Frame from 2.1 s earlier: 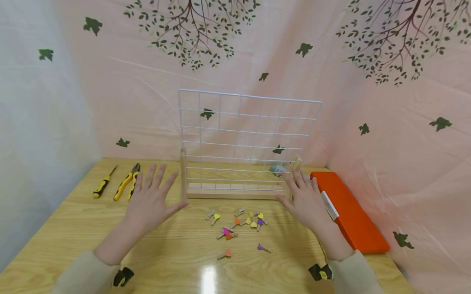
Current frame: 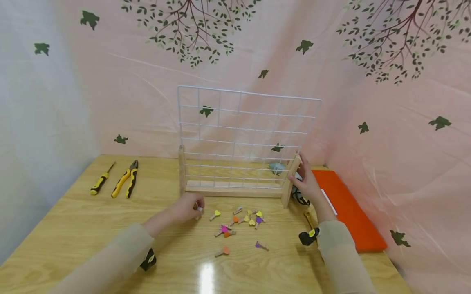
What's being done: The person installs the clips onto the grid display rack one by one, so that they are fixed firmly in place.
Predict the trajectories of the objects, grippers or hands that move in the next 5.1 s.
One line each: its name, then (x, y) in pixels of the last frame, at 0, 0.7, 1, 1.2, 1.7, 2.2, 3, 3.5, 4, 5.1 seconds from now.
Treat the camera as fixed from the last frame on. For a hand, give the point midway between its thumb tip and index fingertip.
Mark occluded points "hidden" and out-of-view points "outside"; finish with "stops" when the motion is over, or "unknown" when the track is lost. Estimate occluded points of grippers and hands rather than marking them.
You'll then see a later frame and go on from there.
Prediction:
grey heart clip: (199, 210) (183, 166) (173, 142) (174, 140) (177, 140) stops
yellow heart clip: (216, 215) (216, 215) (216, 215) (216, 215) (216, 215) (216, 215) (216, 215) (219, 214) (209, 205) (172, 127)
left hand: (203, 211) (185, 163) (169, 138) (168, 136) (172, 138) (175, 138) (216, 201) (221, 214) (210, 205) (167, 125)

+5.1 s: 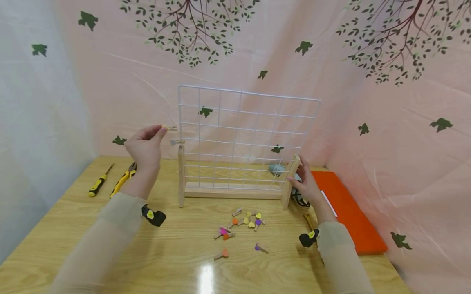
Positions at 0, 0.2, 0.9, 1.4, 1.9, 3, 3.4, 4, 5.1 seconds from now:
orange heart clip: (223, 255) (223, 255) (223, 255) (223, 255) (224, 252) (207, 207) (188, 146) (172, 111) (175, 110)
left hand: (165, 126) (169, 125) (185, 144) (218, 221) (228, 254) (207, 206) (185, 142) (167, 108) (185, 135)

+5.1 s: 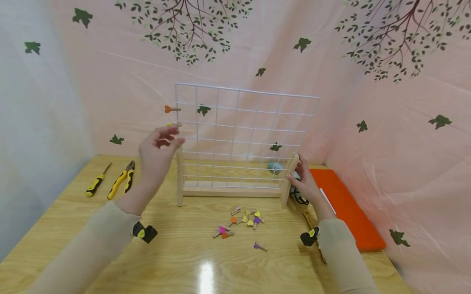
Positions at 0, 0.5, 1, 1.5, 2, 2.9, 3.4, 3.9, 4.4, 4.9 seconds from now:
magenta heart clip: (220, 232) (220, 232) (222, 231) (220, 232) (209, 209) (168, 107) (165, 92) (171, 92) stops
left hand: (182, 134) (212, 202) (225, 233) (223, 230) (213, 210) (168, 105) (162, 88) (166, 88) (171, 98) (213, 173)

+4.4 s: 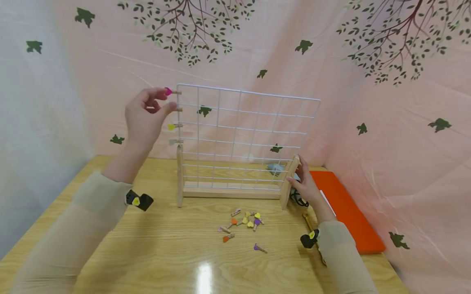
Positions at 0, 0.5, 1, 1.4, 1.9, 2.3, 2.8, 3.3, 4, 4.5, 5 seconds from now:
pale pink heart clip: (224, 229) (224, 229) (224, 229) (223, 229) (222, 225) (220, 198) (198, 126) (188, 78) stops
left hand: (174, 98) (214, 174) (224, 227) (224, 236) (223, 226) (220, 195) (200, 120) (190, 70) (192, 74) (203, 90) (232, 192)

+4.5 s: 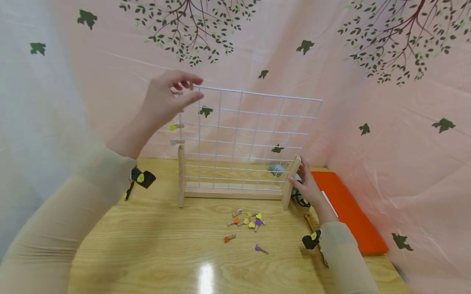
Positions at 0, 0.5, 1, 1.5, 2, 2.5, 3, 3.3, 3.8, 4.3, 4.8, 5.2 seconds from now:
orange heart clip: (229, 238) (229, 238) (230, 238) (234, 244) (232, 203) (214, 128) (210, 77) (212, 82) stops
left hand: (204, 90) (233, 193) (232, 242) (233, 243) (233, 201) (216, 120) (215, 67) (216, 73) (216, 76) (220, 93) (237, 190) (238, 216)

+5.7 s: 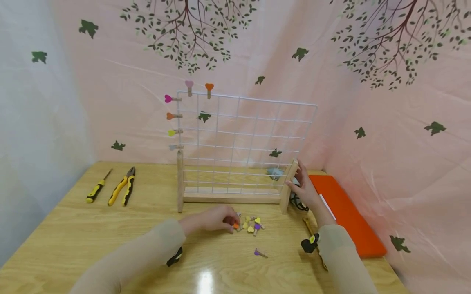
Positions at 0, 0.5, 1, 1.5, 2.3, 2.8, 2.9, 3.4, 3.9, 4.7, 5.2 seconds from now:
orange heart clip: (235, 225) (232, 224) (229, 182) (225, 115) (228, 92) stops
left hand: (238, 228) (234, 224) (232, 179) (226, 109) (232, 84) (231, 83) (227, 80) (187, 85) (167, 133) (182, 167) (182, 169)

